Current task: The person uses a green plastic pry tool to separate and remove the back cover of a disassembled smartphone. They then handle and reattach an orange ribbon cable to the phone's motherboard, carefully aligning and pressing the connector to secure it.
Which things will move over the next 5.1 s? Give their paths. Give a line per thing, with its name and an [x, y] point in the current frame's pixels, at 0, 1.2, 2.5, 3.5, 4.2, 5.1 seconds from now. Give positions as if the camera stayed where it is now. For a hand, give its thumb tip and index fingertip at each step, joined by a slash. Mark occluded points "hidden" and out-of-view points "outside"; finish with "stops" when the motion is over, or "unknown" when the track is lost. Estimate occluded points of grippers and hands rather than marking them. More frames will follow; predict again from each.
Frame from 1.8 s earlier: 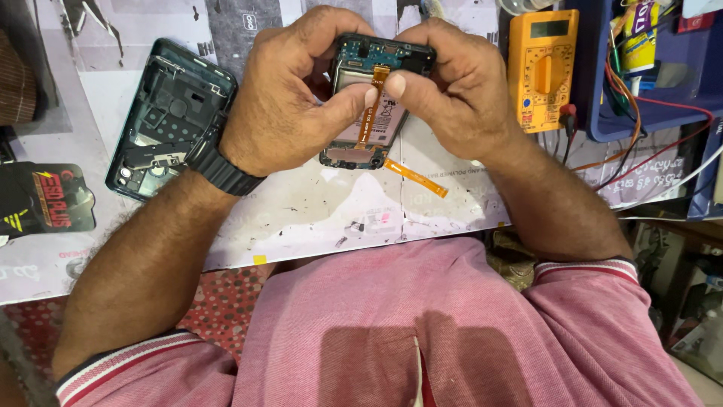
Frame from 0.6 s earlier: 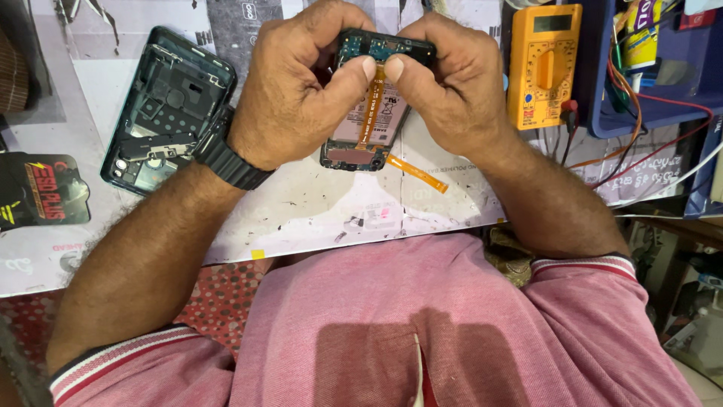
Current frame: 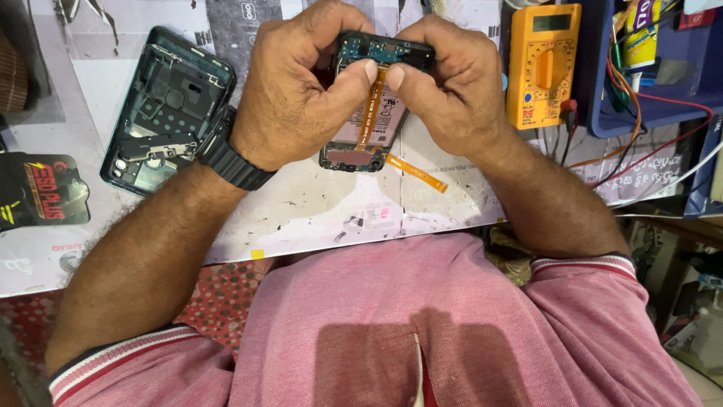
left hand: [372, 61]/[365, 57] [370, 64]/[361, 62] [369, 64]/[364, 59] [374, 78]/[375, 40] [367, 56]/[363, 51] [357, 82]/[364, 52]
right hand: [393, 71]/[400, 75] [393, 71]/[402, 80] [390, 71]/[400, 79] [403, 55]/[400, 62] [385, 60]/[389, 64] [384, 39]/[382, 31]

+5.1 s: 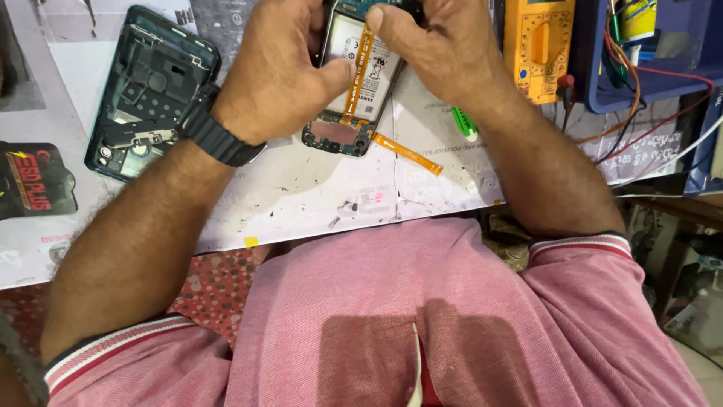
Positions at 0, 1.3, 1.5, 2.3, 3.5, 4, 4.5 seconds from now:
opened smartphone with exposed battery: [358, 74] [350, 8] [358, 33] [368, 61] [356, 66] stops
orange ribbon cable: [359, 74] [362, 15] [369, 42] [373, 87] [363, 77] [370, 67] [365, 71]
left hand: [349, 61]/[355, 30] [315, 5]/outside [330, 13]/outside [351, 36]/[350, 6] unknown
right hand: [374, 16]/[373, 9] [391, 52]/[396, 0] [375, 80]/[364, 32] [371, 37]/[362, 32] [362, 59]/[376, 54] [343, 38]/[350, 36] [363, 30]/[352, 36]

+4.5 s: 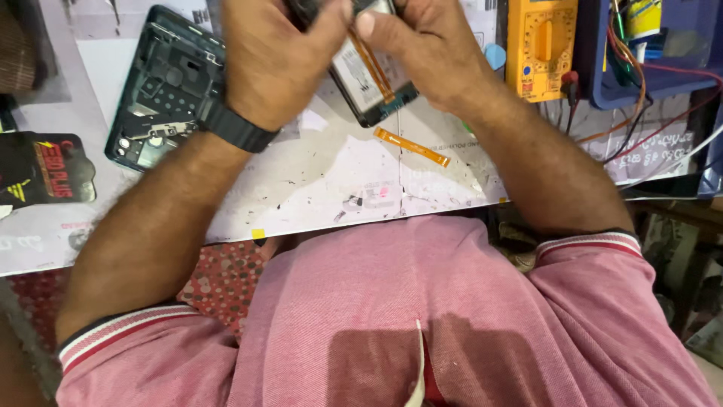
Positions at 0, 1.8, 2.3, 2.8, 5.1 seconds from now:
opened smartphone with exposed battery: [359, 54] [361, 21] [357, 44] [362, 70] hidden
orange ribbon cable: [369, 63] [374, 50] [373, 32] [379, 69] hidden
orange ribbon cable: [412, 147] [412, 147] [412, 147] [412, 147] [385, 134]
right hand: [367, 24]/[358, 30] [358, 15]/outside [385, 48]/[384, 30] [423, 82]/[417, 45] [399, 164]/[396, 134]

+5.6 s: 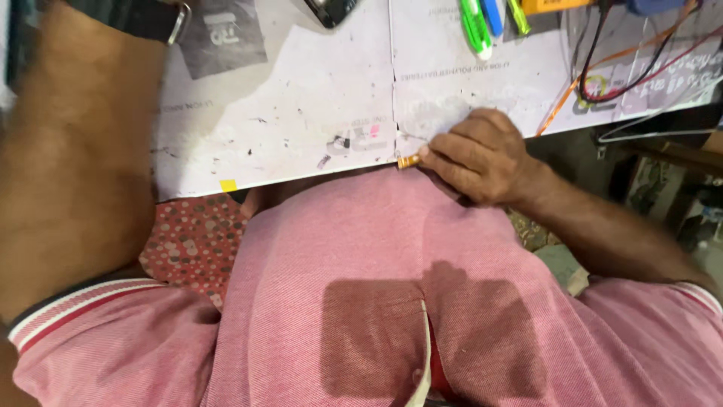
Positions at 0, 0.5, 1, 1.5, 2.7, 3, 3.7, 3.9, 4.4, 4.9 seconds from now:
opened smartphone with exposed battery: hidden hidden [338, 5] outside outside outside outside outside outside outside
orange ribbon cable: hidden hidden [354, 3] [365, 1] [380, 7] [381, 6] [377, 1] outside [379, 3] [379, 9]
orange ribbon cable: [412, 161] [398, 84] outside outside outside outside outside outside outside outside
right hand: [428, 161]/[421, 150] [434, 26]/[450, 23] outside outside outside outside outside outside outside outside

